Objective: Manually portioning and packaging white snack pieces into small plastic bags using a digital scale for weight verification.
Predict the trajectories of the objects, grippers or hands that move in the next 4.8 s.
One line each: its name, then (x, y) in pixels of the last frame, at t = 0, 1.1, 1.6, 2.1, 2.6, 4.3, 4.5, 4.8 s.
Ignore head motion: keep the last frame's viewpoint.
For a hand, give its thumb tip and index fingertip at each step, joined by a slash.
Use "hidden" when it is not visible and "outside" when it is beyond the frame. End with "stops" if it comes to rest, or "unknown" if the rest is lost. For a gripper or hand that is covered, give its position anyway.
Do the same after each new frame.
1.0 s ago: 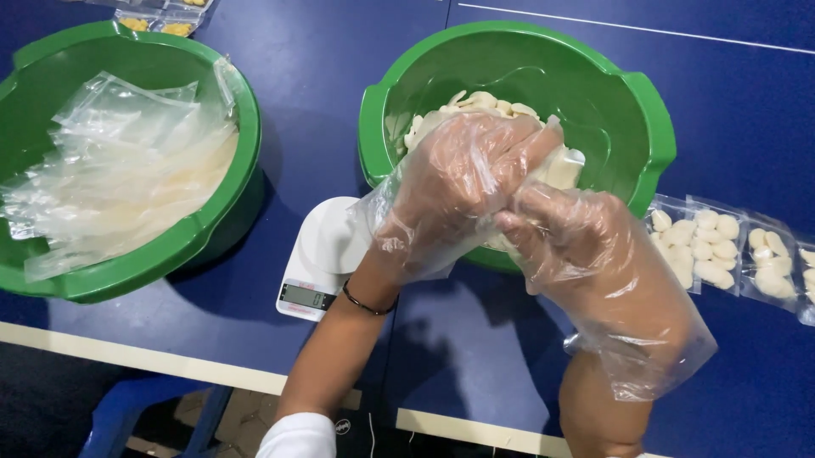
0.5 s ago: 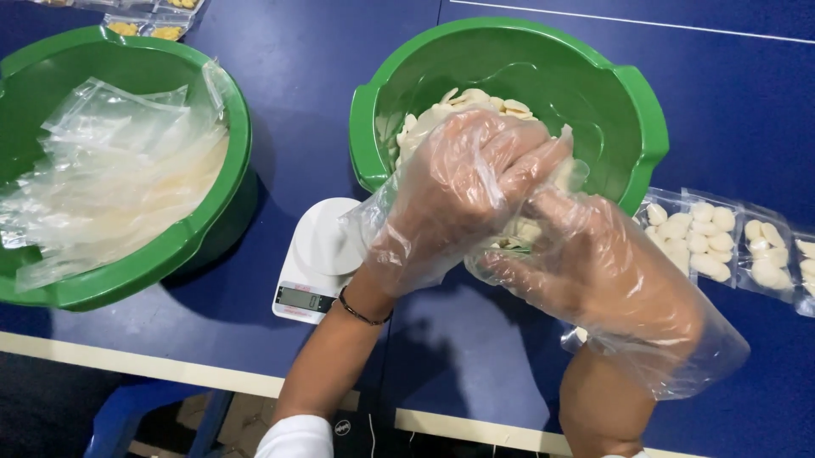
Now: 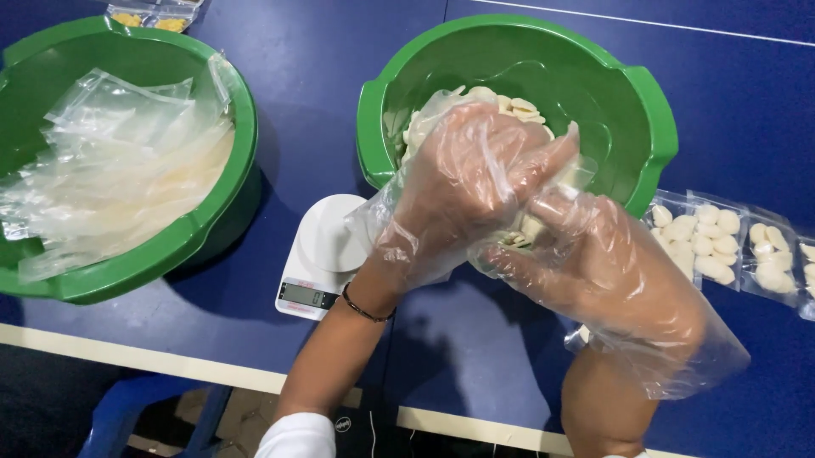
small clear plastic bag: (545, 188) (418, 123) (408, 119) (415, 116) (445, 120) (401, 127) (398, 128) (418, 144)
round white snack piece: hidden hidden hidden hidden (573, 67) (410, 153) (406, 156) (420, 175)
left hand: (523, 144)/(571, 131) (447, 86)/(437, 53) (430, 85)/(425, 53) (444, 92)/(438, 57) (475, 103)/(475, 77) (390, 97)/(419, 56) (369, 114)/(421, 58) (428, 114)/(465, 81)
right hand: (486, 252)/(463, 177) (470, 197)/(462, 156) (494, 172)/(505, 127) (494, 150)/(496, 163) (580, 50)/(593, 48) (477, 130)/(473, 99) (467, 139)/(483, 169) (538, 25)/(555, 12)

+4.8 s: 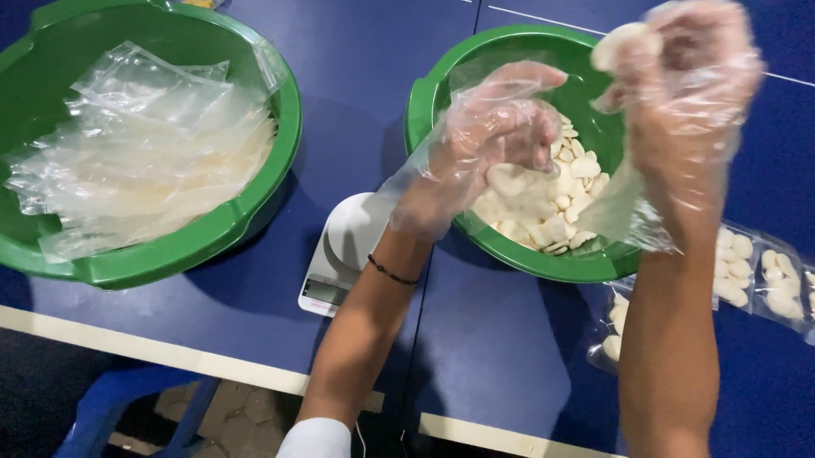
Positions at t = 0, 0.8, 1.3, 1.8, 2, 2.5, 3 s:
small clear plastic bag: (509, 146) (531, 195) (535, 211) (611, 115) (625, 74) (589, 75) (569, 82)
round white snack piece: (507, 178) (503, 227) (490, 238) (537, 126) (555, 82) (542, 60) (540, 65)
round white snack piece: (620, 47) hidden hidden (582, 127) (602, 92) (572, 93) (559, 95)
left hand: (532, 117)/(566, 87) (564, 184)/(592, 184) (508, 207)/(573, 218) (467, 59)/(578, 63) (568, 109)/(568, 38) (548, 83)/(556, 47) (568, 104)/(551, 54)
right hand: (631, 38)/(654, 26) (582, 109)/(581, 98) (556, 216)/(500, 189) (659, 164)/(636, 97) (666, 148)/(657, 69) (596, 163)/(591, 83) (591, 150)/(562, 123)

